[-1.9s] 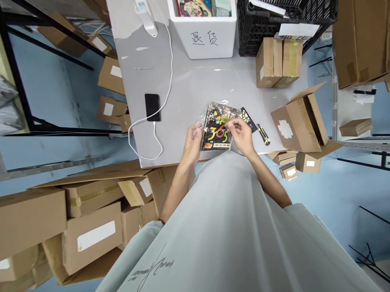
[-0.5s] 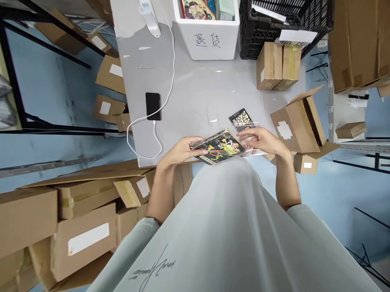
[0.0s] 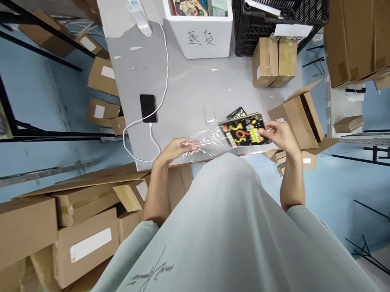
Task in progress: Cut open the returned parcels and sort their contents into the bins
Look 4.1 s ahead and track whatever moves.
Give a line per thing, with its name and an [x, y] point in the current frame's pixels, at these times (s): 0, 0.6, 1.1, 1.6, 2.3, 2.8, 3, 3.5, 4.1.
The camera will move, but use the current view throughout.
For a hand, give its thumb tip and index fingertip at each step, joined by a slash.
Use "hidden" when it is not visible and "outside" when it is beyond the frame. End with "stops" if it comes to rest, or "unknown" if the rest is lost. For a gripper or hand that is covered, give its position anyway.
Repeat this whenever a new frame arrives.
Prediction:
black 365 book: [245, 131] [248, 128] [251, 129] [251, 129] [251, 129] [242, 122] [239, 123] [221, 132] [221, 133]
black crossword book: [236, 114] [236, 114] [236, 114] [236, 114] [236, 114] [236, 114] [236, 114] [232, 125] [204, 122]
clear plastic wrap: [207, 140] [238, 114] [328, 120] [310, 121] [314, 125] stops
left hand: [200, 149]/[198, 143] [225, 131]/[218, 123] [303, 118]/[296, 112] [296, 118]/[294, 115] [291, 101]/[286, 101] [239, 130]/[234, 132] [239, 132]/[233, 131] [223, 138]/[218, 131] [220, 134]/[216, 130]
right hand: [256, 129]/[261, 132] [253, 124]/[254, 129] [316, 131]/[311, 126] [301, 135]/[295, 135] [308, 136]/[305, 137] [247, 126]/[250, 117] [242, 127]/[246, 118] unknown

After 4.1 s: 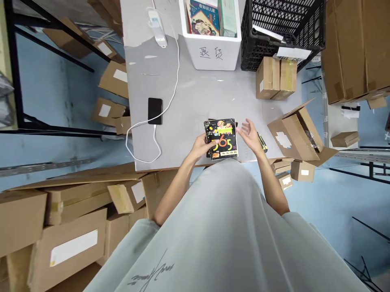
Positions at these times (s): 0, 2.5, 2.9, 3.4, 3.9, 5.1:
black 365 book: [222, 139] [207, 139] [203, 133] stops
black crossword book: [208, 128] [241, 137] [232, 135] [211, 138] [219, 140] [230, 143]
left hand: [221, 140]/[218, 136] [207, 135]/[202, 133] [218, 137]/[217, 132] unknown
right hand: [231, 127]/[238, 118] [254, 133]/[248, 134] [247, 130]/[239, 128] [225, 145]/[218, 140] [232, 142]/[235, 133] [241, 142]/[246, 141]

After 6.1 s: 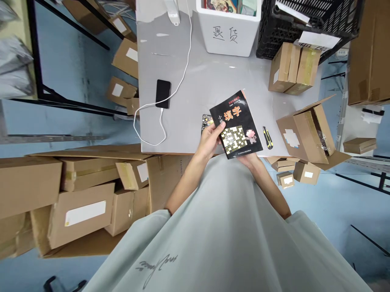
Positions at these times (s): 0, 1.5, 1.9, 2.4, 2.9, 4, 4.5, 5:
black 365 book: [207, 122] [207, 122] [207, 122] [207, 122] [207, 122] [207, 122] [207, 122] [214, 128]
black crossword book: [236, 125] [227, 122] [229, 124] [239, 129] [232, 118] outside outside outside
left hand: [226, 121]/[228, 126] [215, 123]/[219, 116] [218, 128]/[221, 119] [207, 138]/[202, 132] [226, 127]/[223, 124] [213, 1]/outside unknown
right hand: [240, 125]/[228, 133] [243, 130]/[237, 128] [237, 135]/[237, 130] [241, 131]/[245, 132] [238, 124]/[240, 121] [228, 8]/outside [228, 95]/[229, 91] [223, 136]/[224, 135]

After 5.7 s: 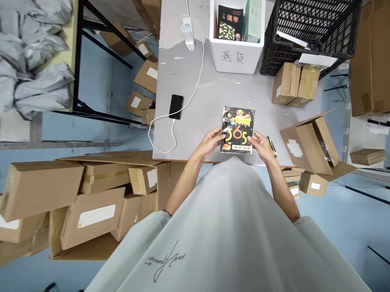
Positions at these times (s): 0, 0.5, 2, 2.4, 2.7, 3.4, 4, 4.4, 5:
black 365 book: [237, 131] [242, 140] [239, 136] [229, 129] [231, 129] [232, 127] [231, 127] [236, 129] [236, 133]
left hand: [227, 135]/[230, 130] [232, 138]/[231, 134] [226, 126]/[229, 130] [218, 123]/[222, 120] [216, 122]/[223, 121] [221, 131]/[226, 124] [220, 129]/[224, 123] [229, 133]/[237, 129] [227, 137]/[225, 130]
right hand: [246, 137]/[244, 133] [247, 139]/[250, 135] [236, 137]/[234, 145] [242, 140]/[242, 138] [243, 138]/[242, 138] [244, 136]/[240, 135] [246, 137]/[243, 134] [235, 136]/[234, 129] [242, 136]/[240, 138]

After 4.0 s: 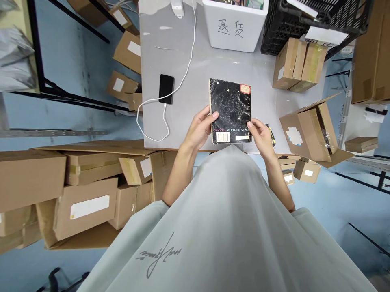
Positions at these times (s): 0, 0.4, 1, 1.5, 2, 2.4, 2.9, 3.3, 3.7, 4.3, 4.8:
black 365 book: [231, 111] [237, 113] [236, 120] [244, 112] [235, 106] [235, 103] [226, 24] outside stops
opened long cardboard box: [311, 133] [311, 133] [311, 133] [311, 133] [311, 133] [311, 133] [311, 133] [311, 133] [311, 133] [311, 133] [303, 130]
left hand: [219, 112]/[223, 106] [229, 117]/[237, 113] [226, 122]/[223, 115] [246, 119]/[240, 108] [231, 108]/[229, 97] [229, 107]/[227, 93] [214, 31]/[206, 11] outside [223, 57]/[223, 50] [290, 117]/[286, 105] [295, 119]/[297, 106]
right hand: [248, 122]/[243, 120] [236, 120]/[233, 114] [243, 122]/[239, 124] [242, 114]/[238, 119] [242, 104]/[239, 106] [238, 100]/[235, 99] [234, 26]/[235, 19] [236, 3]/outside [248, 61]/[247, 62] [332, 159]/[333, 161] [315, 148]/[320, 148]

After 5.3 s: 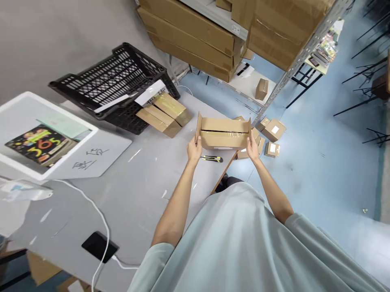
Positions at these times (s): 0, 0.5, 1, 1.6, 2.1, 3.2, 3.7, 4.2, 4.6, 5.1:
opened long cardboard box: [224, 134] [260, 137] [277, 136] [273, 129] stops
small box with yellow tape: [172, 109] [172, 109] [172, 109] [172, 109] [172, 109] hidden [171, 108] [168, 137] [159, 149] hidden
small brown box with clear tape: [158, 120] [158, 120] [158, 120] [158, 120] [158, 120] [158, 120] [158, 120] [139, 127] [134, 129] hidden
left hand: [200, 135]/[202, 137] [246, 127]/[245, 126] [275, 118]/[275, 118] [263, 126]/[263, 125] [208, 147]/[207, 145] unknown

